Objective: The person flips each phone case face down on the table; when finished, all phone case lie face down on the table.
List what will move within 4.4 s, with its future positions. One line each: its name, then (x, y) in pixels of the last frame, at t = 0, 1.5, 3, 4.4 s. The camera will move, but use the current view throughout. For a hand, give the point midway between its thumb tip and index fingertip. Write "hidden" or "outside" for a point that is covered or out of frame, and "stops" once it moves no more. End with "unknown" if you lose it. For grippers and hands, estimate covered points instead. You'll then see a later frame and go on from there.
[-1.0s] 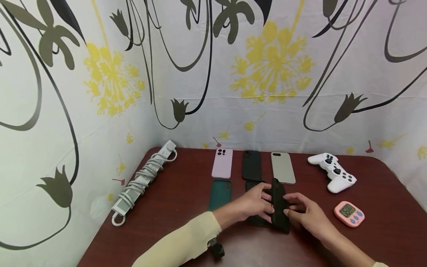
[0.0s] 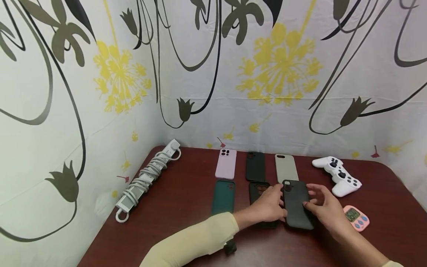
dark phone case with printed design: (262, 204) (262, 204) (262, 204) (269, 211)
left hand: (290, 198) (293, 207) (258, 191) (264, 203)
right hand: (309, 193) (307, 201) (282, 197) (284, 200)

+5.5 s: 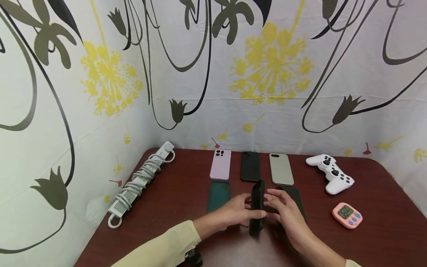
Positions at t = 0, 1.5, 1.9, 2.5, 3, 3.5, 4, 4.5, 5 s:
dark phone case with printed design: (257, 208) (244, 206) (248, 203) stops
left hand: (265, 205) (241, 198) (242, 197) (249, 199) (248, 199) (247, 200) (248, 200) (248, 197) (218, 190)
right hand: (273, 192) (252, 199) (260, 196) (264, 195) (264, 194) (262, 197) (261, 197) (258, 196) (238, 192)

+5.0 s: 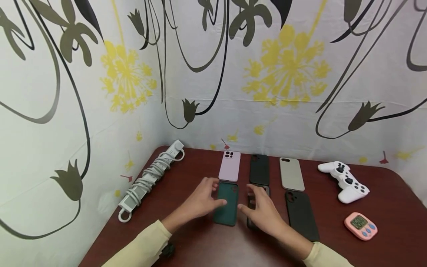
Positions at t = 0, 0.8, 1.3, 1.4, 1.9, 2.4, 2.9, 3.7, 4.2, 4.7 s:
teal green phone case: (225, 204) (226, 204) (227, 205) (228, 205) (230, 206) (235, 206) (234, 205) (226, 203) (220, 203) (220, 203)
left hand: (227, 191) (222, 198) (225, 197) (225, 197) (230, 198) (239, 198) (240, 199) (230, 194) (219, 195) (217, 197)
right hand: (247, 195) (237, 201) (239, 196) (240, 195) (245, 193) (250, 190) (249, 190) (237, 197) (233, 205) (232, 200)

